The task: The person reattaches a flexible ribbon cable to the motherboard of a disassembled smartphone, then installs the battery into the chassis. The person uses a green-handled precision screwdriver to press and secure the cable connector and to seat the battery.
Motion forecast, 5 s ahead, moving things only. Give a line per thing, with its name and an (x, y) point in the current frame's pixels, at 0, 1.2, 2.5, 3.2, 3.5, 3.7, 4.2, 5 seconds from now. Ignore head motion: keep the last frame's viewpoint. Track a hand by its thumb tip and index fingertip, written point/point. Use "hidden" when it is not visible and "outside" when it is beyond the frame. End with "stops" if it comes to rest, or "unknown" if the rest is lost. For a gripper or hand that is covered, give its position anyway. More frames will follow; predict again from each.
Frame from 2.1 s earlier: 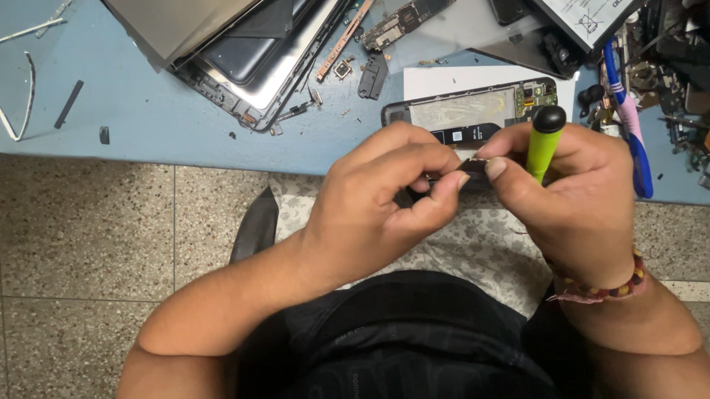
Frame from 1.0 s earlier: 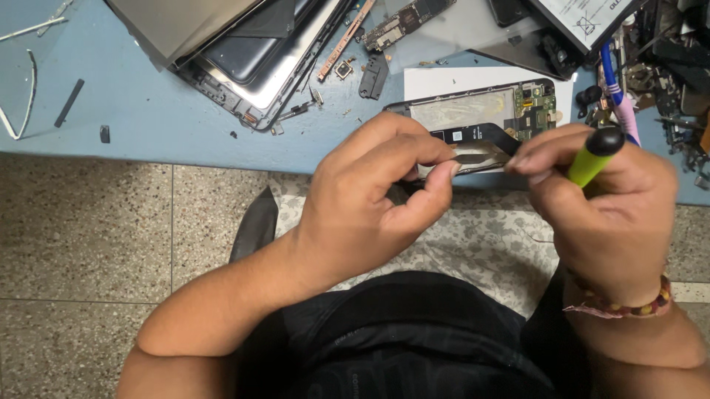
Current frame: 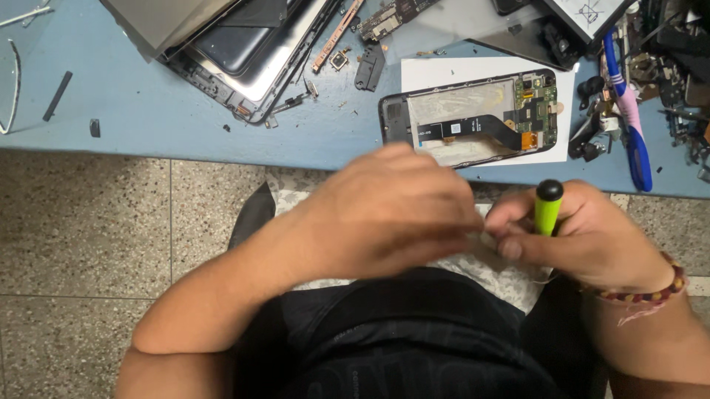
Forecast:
green-handled precision screwdriver: (546, 218) (470, 136) (458, 141) (461, 140) (456, 149) (450, 155) (460, 145) (465, 161)
metal razor blade: (488, 237) hidden hidden hidden (431, 133) (430, 133) (431, 132) hidden
open smartphone chassis with ribbon cable: (468, 120) (462, 102) (447, 109) (448, 106) (446, 107) (445, 107) (445, 110) (446, 118)
left hand: (467, 253)/(476, 230) (428, 190)/(446, 75) (425, 188)/(428, 84) (424, 188)/(427, 83) (424, 189)/(425, 82) (421, 189)/(426, 84) (424, 189)/(428, 80) (423, 183)/(429, 82)
right hand: (504, 247)/(486, 235) (465, 153)/(449, 130) (465, 154)/(439, 130) (473, 157)/(444, 136) (469, 158)/(441, 137) (469, 156)/(445, 143) (471, 153)/(450, 138) (501, 162)/(463, 142)

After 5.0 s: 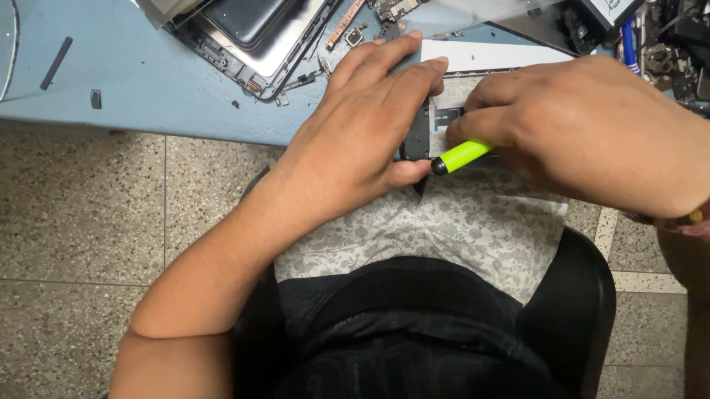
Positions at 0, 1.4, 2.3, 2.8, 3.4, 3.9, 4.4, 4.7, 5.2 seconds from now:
green-handled precision screwdriver: (472, 151) (589, 186) (589, 168) (587, 164) (491, 179) (512, 167) (613, 159) (543, 181) (601, 195)
metal razor blade: hidden (508, 169) (510, 158) (462, 111) (451, 89) (448, 93) (434, 79) (468, 112) (470, 114)
open smartphone chassis with ribbon cable: (457, 104) (497, 98) stops
left hand: (429, 171)/(442, 67) (490, 201)/(489, 175) (488, 202)/(496, 163) (441, 135)/(444, 127) (434, 113)/(441, 104) (431, 112)/(440, 101) (420, 96)/(428, 93) (435, 120)/(440, 113) (443, 137)/(448, 121)
right hand: (507, 152)/(470, 131) (526, 186)/(521, 162) (530, 172)/(531, 159) (610, 157)/(545, 149) (455, 159)/(482, 146) (480, 136)/(503, 128) (579, 139)/(581, 116) (518, 178)/(523, 151) (579, 188)/(575, 172)

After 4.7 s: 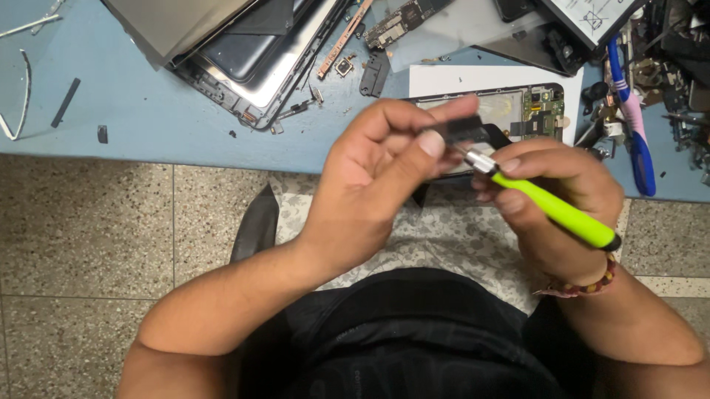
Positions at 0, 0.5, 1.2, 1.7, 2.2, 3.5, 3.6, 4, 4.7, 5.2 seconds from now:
green-handled precision screwdriver: (538, 196) (597, 209) (604, 264) (578, 197) (488, 174) (474, 174) (471, 174) (470, 179) (459, 170) (460, 164)
metal razor blade: (459, 132) (461, 134) (514, 244) (519, 128) (449, 128) (452, 118) (450, 117) (451, 119) (445, 113) (443, 110)
open smartphone chassis with ribbon cable: (488, 117) (488, 117) (488, 117) (488, 117) (454, 116) (454, 130) stops
left hand: (427, 141)/(432, 133) (436, 158)/(440, 141) (495, 251)/(509, 233) (458, 256)/(487, 253) (437, 195)/(430, 127) (431, 197)/(434, 130) (431, 197)/(433, 130) (432, 191)/(431, 127) stops
right hand: (513, 193)/(516, 167) (575, 202)/(571, 186) (532, 248)/(538, 230) (514, 146)/(528, 129) (454, 139)/(462, 126) (480, 134)/(460, 114) (477, 134)/(456, 112) (474, 139)/(458, 115) (465, 129)/(451, 108) (470, 131)/(451, 106)

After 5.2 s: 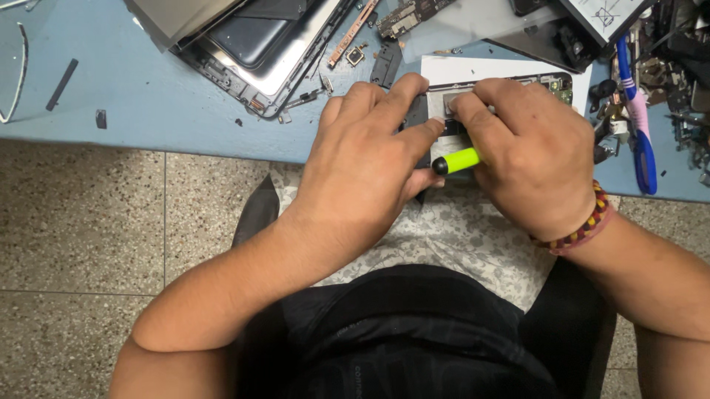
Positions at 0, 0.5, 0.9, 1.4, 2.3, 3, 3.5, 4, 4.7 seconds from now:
green-handled precision screwdriver: (465, 160) (466, 165) (463, 153) (479, 162) (644, 136) (546, 177) (600, 195) (583, 208) (578, 199)
metal razor blade: (449, 104) (454, 109) (450, 101) (467, 109) (552, 149) (486, 174) (464, 151) (467, 157) (480, 192)
open smartphone chassis with ribbon cable: (456, 126) (457, 128) (457, 126) (468, 125) (484, 122) (487, 117) stops
left hand: (432, 188)/(437, 126) (430, 183)/(438, 122) (433, 189)/(438, 125) (435, 187)/(438, 126) (440, 189)/(441, 104) (484, 216)/(502, 135) (466, 186)/(474, 110) (466, 197)/(479, 123) (473, 237)/(491, 169)
right hand: (476, 126)/(458, 100) (476, 125)/(460, 102) (478, 120)/(459, 93) (494, 128)/(476, 105) (577, 138)/(549, 141) (502, 179)/(477, 196) (599, 184)/(563, 185) (522, 198)/(547, 197) (520, 195)/(535, 181)

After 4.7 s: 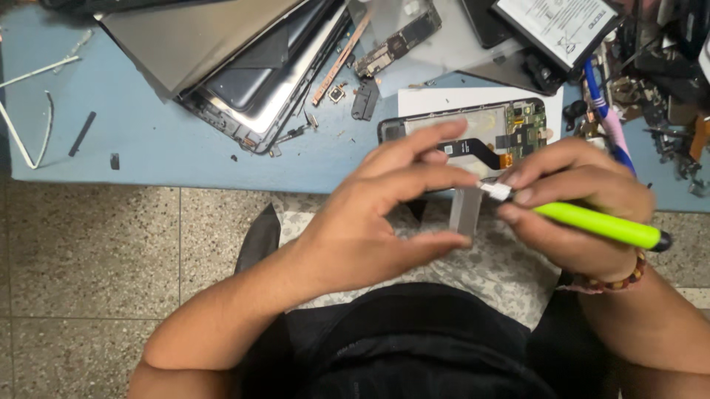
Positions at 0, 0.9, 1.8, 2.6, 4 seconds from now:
green-handled precision screwdriver: (566, 214) (630, 230) (694, 207) (657, 184) (657, 185)
metal razor blade: (465, 212) (474, 246) (657, 146) (617, 139) (616, 140)
open smartphone chassis with ribbon cable: (466, 140) (466, 140) (466, 140) (477, 131) (482, 128)
left hand: (462, 255)/(473, 190) (460, 286)/(492, 219) (462, 264)/(462, 245) (485, 217)/(511, 157) (460, 174)/(494, 159)
right hand: (510, 212)/(523, 197) (559, 226)/(544, 216) (649, 171)/(653, 166) (628, 175)/(636, 159) (629, 176)/(635, 160)

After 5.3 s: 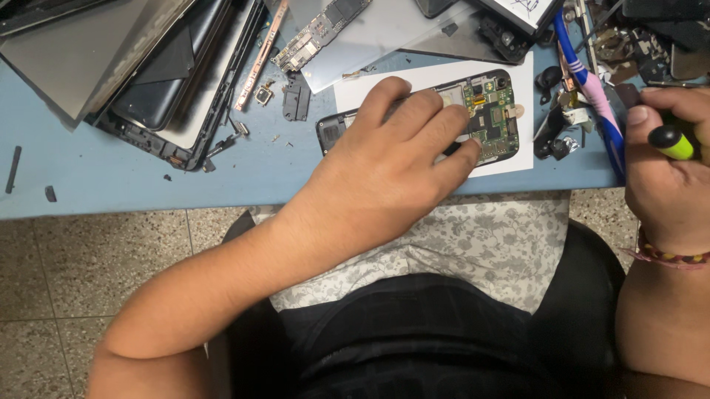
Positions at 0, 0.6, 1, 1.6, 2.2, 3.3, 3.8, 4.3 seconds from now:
green-handled precision screwdriver: (674, 144) (672, 143) (673, 144) (683, 144) (525, 227) (516, 210) (517, 208) (503, 218)
metal razor blade: (627, 96) (627, 96) (627, 96) (643, 103) hidden hidden hidden hidden
left hand: (441, 162)/(464, 139) (459, 169)/(445, 151) (461, 176)/(451, 148) (447, 206)/(457, 139) (429, 218)/(430, 153) (431, 218)/(434, 154) stops
right hand: (649, 138)/(651, 119) (648, 137)/(649, 119) (650, 139)/(651, 122) (658, 134)/(655, 117) (496, 195)/(503, 163) (492, 180)/(502, 149) (489, 176)/(506, 142) (489, 177)/(497, 149)

